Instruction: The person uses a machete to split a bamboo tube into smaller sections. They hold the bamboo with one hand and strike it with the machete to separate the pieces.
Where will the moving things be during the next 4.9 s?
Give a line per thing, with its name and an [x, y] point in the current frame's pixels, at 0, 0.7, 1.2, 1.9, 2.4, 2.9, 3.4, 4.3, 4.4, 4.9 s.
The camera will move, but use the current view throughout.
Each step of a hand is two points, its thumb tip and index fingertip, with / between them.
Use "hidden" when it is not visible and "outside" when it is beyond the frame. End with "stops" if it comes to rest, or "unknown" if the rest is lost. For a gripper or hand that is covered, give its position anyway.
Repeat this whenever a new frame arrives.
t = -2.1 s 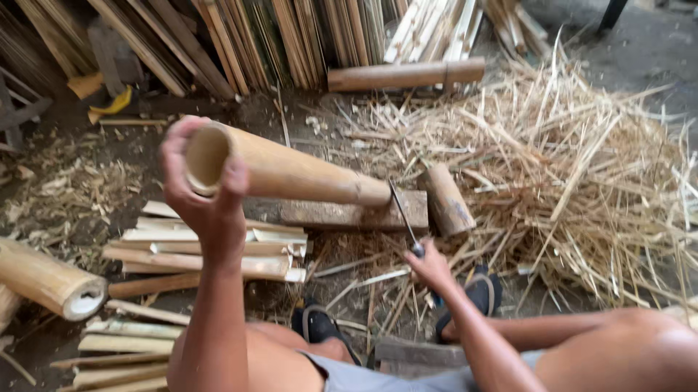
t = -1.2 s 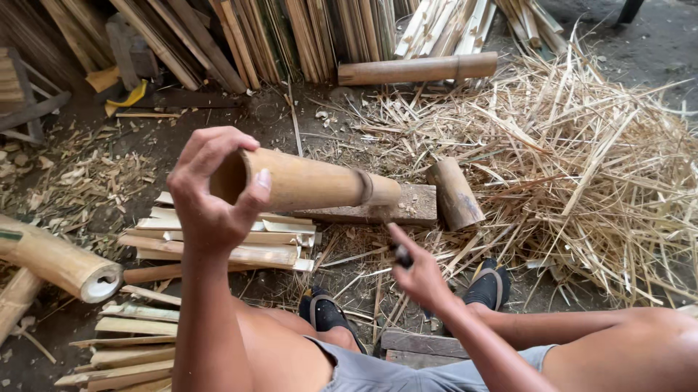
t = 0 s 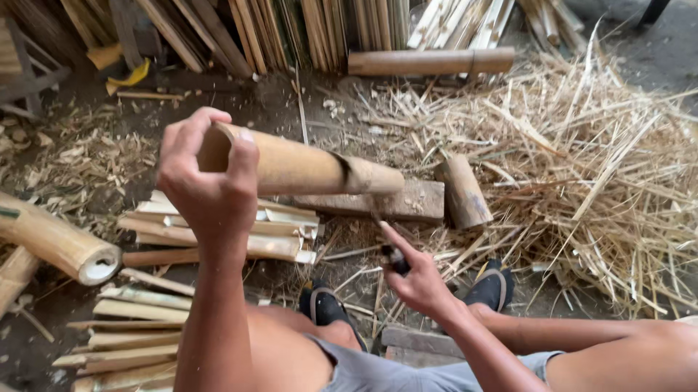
long hollow bamboo tube: [302, 169] [309, 178] [318, 191] [313, 190] [307, 185] [297, 180] [291, 183] [319, 182] [323, 187] [311, 191]
machete with black handle: [376, 216] [415, 218] [418, 211] [346, 223] [339, 220] [346, 221] [353, 225] [353, 215] [399, 220] [406, 212]
left hand: [241, 149]/[231, 132] [251, 148]/[221, 106] [269, 175]/[256, 149] [247, 176]/[233, 151] [234, 168]/[217, 151] [231, 152]/[215, 140] [220, 141]/[199, 141] [269, 168]/[254, 146] [263, 172]/[250, 150] [254, 168]/[240, 151]
right hand: [399, 274]/[392, 230] [425, 260]/[423, 223] [419, 257]/[418, 223] [397, 279]/[387, 239] [399, 287]/[392, 244] [389, 278]/[385, 242] [383, 274]/[381, 236] [403, 274]/[398, 232] [411, 262]/[409, 226] [407, 258]/[406, 223]

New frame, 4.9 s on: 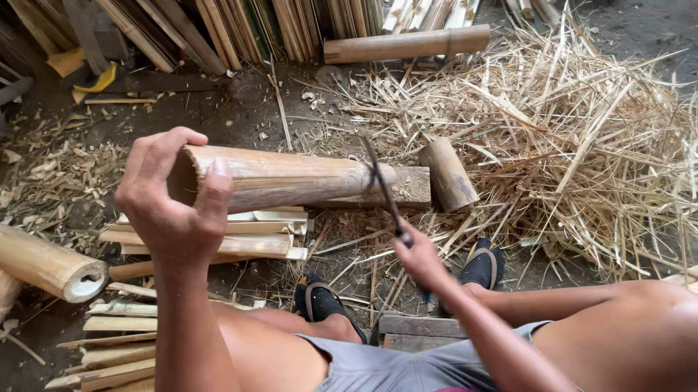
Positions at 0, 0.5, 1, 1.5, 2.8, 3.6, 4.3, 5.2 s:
long hollow bamboo tube: [284, 181] [280, 178] [271, 176] [268, 179] [277, 168] [256, 152] [275, 157] [259, 176]
machete with black handle: [387, 196] [407, 196] [390, 190] [371, 200] [335, 208] [382, 203] [347, 207] [319, 212]
left hand: [218, 161]/[202, 142] [203, 156]/[185, 143] [188, 147]/[173, 139] [171, 147]/[153, 147] [235, 161]/[191, 122] [208, 146]/[132, 118] [248, 132]/[172, 124] [223, 154]/[172, 134]
right hand: [391, 242]/[387, 207] [405, 233]/[404, 205] [392, 230]/[390, 201] [380, 242]/[379, 208] [371, 264]/[372, 231] [390, 245]/[394, 214] [377, 258]/[374, 222] [365, 263]/[355, 222]

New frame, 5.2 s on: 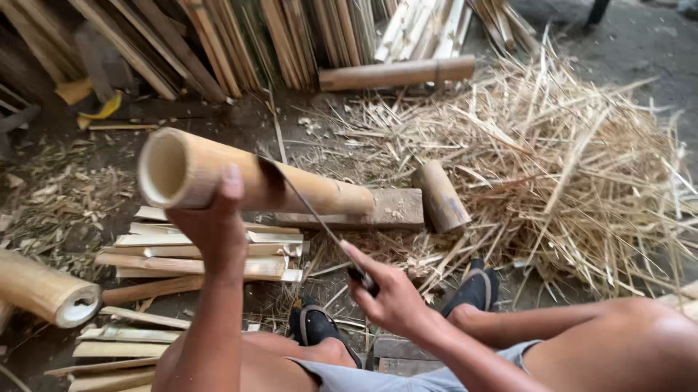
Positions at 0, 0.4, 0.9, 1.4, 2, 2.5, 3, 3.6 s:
long hollow bamboo tube: [260, 183] [268, 178] [272, 171] [278, 175] [288, 178] [279, 135] [273, 117] [327, 155]
machete with black handle: [318, 219] [353, 209] [354, 203] [346, 214] [383, 213] [387, 239] [391, 146] [362, 130]
left hand: [226, 161]/[179, 142] [244, 160]/[201, 142] [265, 176]/[220, 129] [270, 194]/[247, 141] [278, 199]/[258, 132] [295, 111]/[236, 103] [300, 126]/[253, 105] [344, 165]/[332, 135]
right hand: [362, 269]/[353, 229] [379, 263]/[375, 231] [386, 273]/[382, 240] [383, 275]/[378, 239] [394, 263]/[391, 238] [395, 272]/[400, 256] [404, 214]/[402, 195] [393, 233]/[401, 214]

